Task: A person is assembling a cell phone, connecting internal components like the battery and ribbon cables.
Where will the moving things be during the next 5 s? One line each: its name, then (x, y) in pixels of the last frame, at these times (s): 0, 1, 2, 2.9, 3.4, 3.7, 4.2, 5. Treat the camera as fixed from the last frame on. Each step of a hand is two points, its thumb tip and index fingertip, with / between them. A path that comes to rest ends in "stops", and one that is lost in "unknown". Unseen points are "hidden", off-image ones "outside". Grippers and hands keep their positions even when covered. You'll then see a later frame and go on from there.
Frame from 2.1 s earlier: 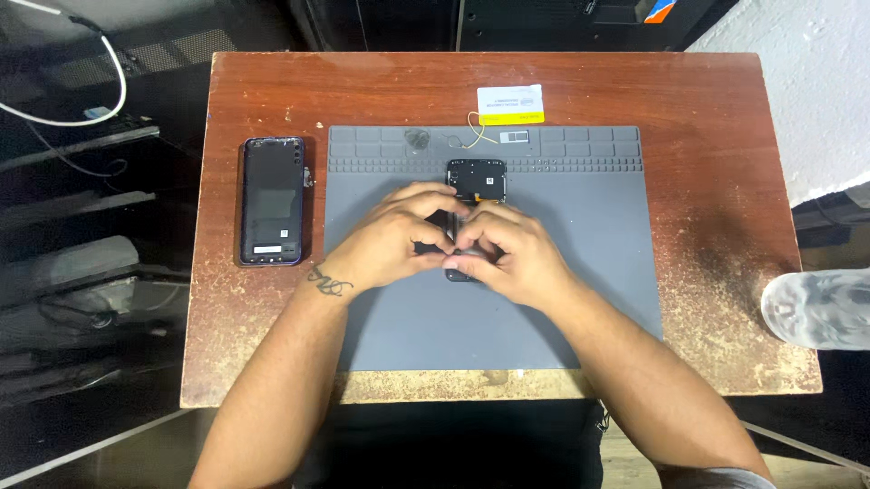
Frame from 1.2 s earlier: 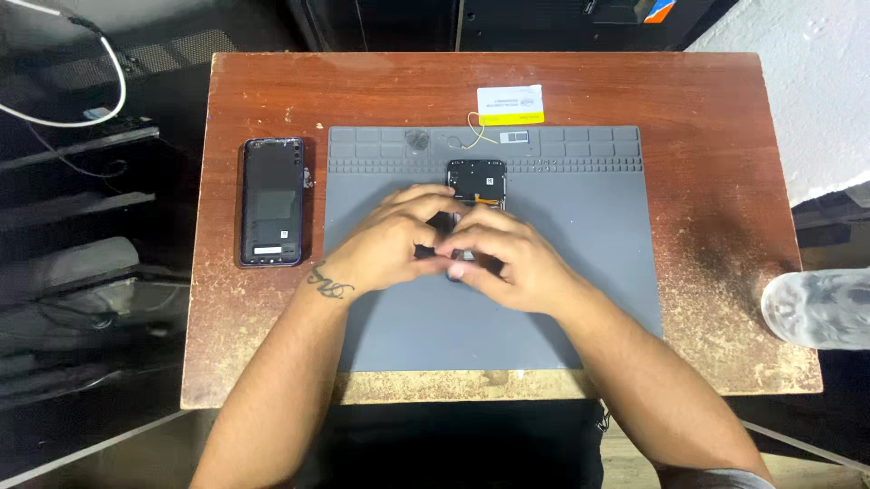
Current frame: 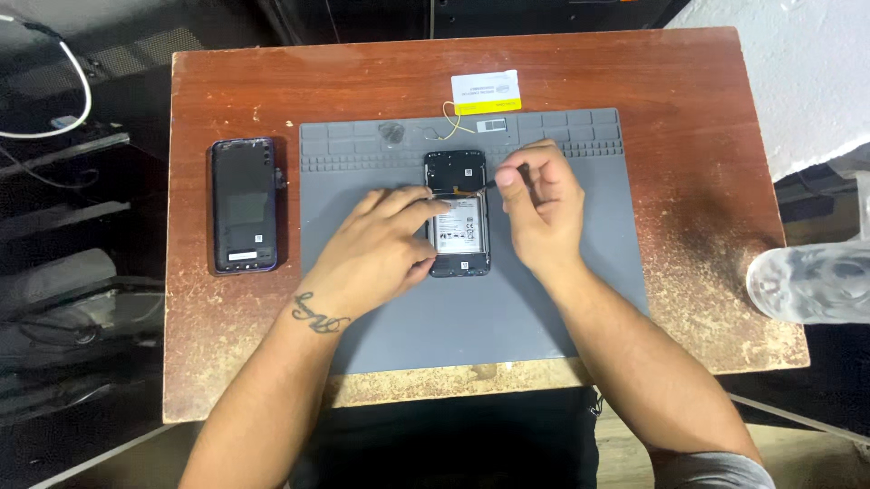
small black precision screwdriver: (495, 183) (456, 201) hidden (447, 256) (443, 259) (442, 259) (438, 264) (438, 268)
left hand: (429, 263)/(428, 260) (442, 219)/(439, 215) (414, 189)/(418, 191) (411, 251)/(418, 248) (421, 263)/(434, 258) (419, 266)/(432, 261) (422, 265)/(437, 261) (430, 276)/(433, 266)
right hand: (505, 168)/(502, 172) (449, 215)/(447, 213) (547, 161)/(546, 154) (435, 270)/(443, 257) (421, 271)/(434, 262) (421, 272)/(435, 263) (419, 274)/(433, 266) (432, 272)/(418, 269)

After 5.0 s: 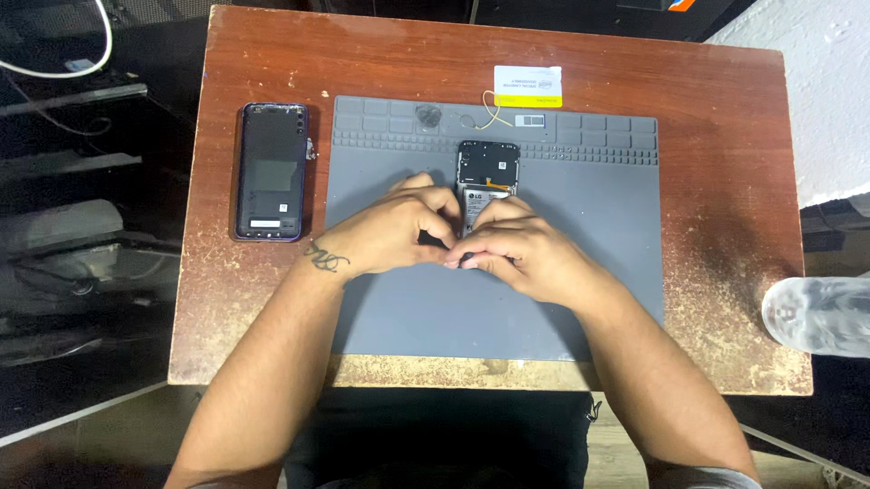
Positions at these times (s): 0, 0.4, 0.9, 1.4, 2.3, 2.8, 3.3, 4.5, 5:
small black precision screwdriver: (466, 257) hidden hidden hidden hidden hidden (530, 187) (520, 190) hidden
left hand: (454, 264)/(458, 255) (456, 262)/(457, 257) (452, 269)/(450, 261) (456, 269)/(455, 256) (457, 270)/(456, 259) (458, 268)/(455, 259) (450, 268)/(450, 268) (455, 261)/(441, 264) (449, 262)/(436, 257)
right hand: (460, 260)/(446, 255) (451, 266)/(447, 255) (451, 275)/(447, 268) (454, 268)/(445, 265) (453, 271)/(445, 264) (458, 268)/(456, 263) (545, 174)/(560, 150) (532, 176)/(530, 159) (511, 200)/(499, 199)

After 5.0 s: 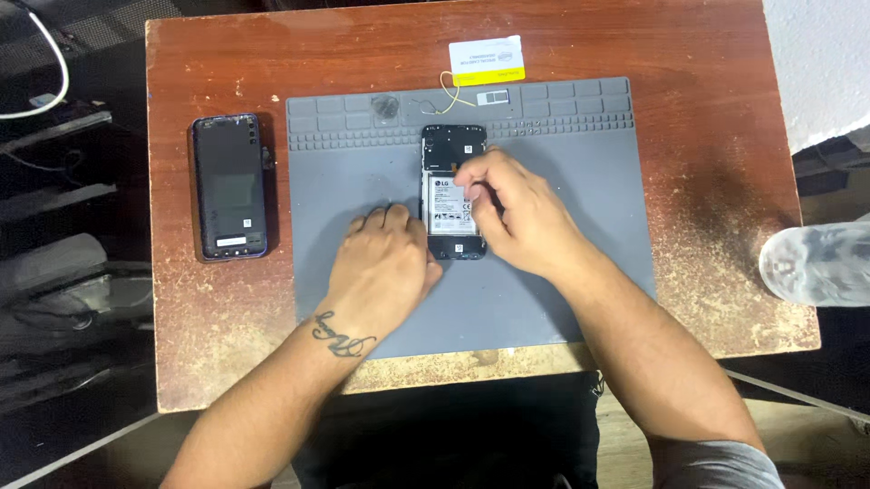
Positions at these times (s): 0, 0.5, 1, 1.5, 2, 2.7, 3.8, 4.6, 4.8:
opened phone chassis with battery: (454, 192) (454, 192) (454, 192) (454, 192) (454, 192) (454, 192) (457, 193) (438, 203) (439, 212)
small black precision screwdriver: hidden hidden hidden hidden hidden (471, 205) (569, 100) (582, 137) (572, 113)
left hand: (425, 256)/(411, 252) (428, 211)/(432, 215) (446, 204)/(447, 205) (409, 168)/(410, 172) (406, 165)/(409, 168) (456, 208)/(463, 177) (494, 255)/(435, 174) (400, 252)/(434, 168) (412, 251)/(444, 172)
right hand: (475, 186)/(463, 186) (455, 214)/(453, 205) (455, 201)/(473, 213) (560, 122)/(561, 112) (563, 118)/(557, 107) (456, 222)/(481, 204) (570, 107)/(584, 119) (562, 112)/(567, 109) (556, 106)/(565, 85)

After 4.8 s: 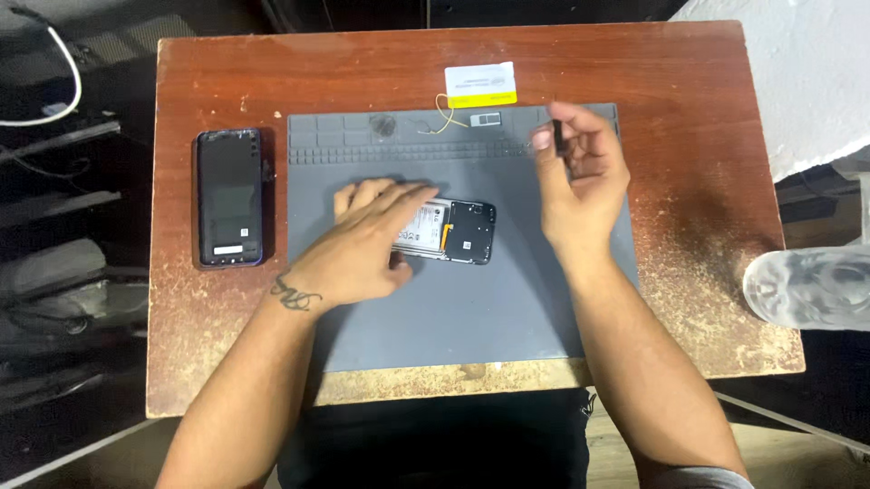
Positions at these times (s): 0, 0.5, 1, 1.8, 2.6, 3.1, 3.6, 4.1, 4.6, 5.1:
small black precision screwdriver: (557, 137) (530, 147) (491, 155) (453, 182) (450, 183) (456, 179) (451, 187) stops
left hand: (403, 265)/(436, 190) (439, 257)/(446, 226) (434, 242)/(426, 230) (433, 221)/(430, 211) (425, 193)/(431, 173) (444, 202)/(447, 185) stops
right hand: (542, 130)/(550, 111) (508, 149)/(508, 140) (480, 169)/(486, 137) (450, 188)/(448, 173) (447, 191)/(445, 176) (446, 190)/(454, 178) (439, 201)/(448, 183) (445, 185)/(457, 180) (443, 187)/(455, 183) (450, 175)/(442, 174)

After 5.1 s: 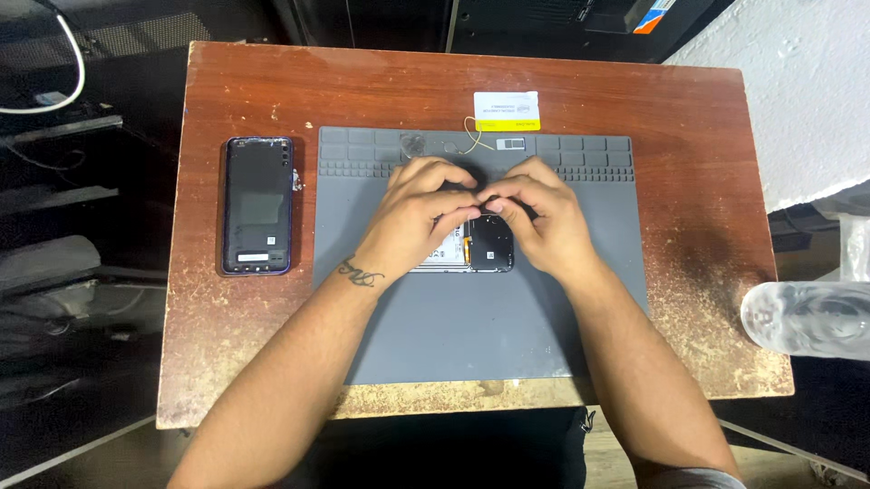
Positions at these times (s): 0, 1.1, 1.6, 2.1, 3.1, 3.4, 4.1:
left hand: (476, 215)/(480, 206) (477, 215)/(479, 204) (474, 213)/(477, 209) (478, 217)/(478, 210) (477, 215)/(479, 208) (474, 215)/(472, 211) (467, 225)/(462, 220)

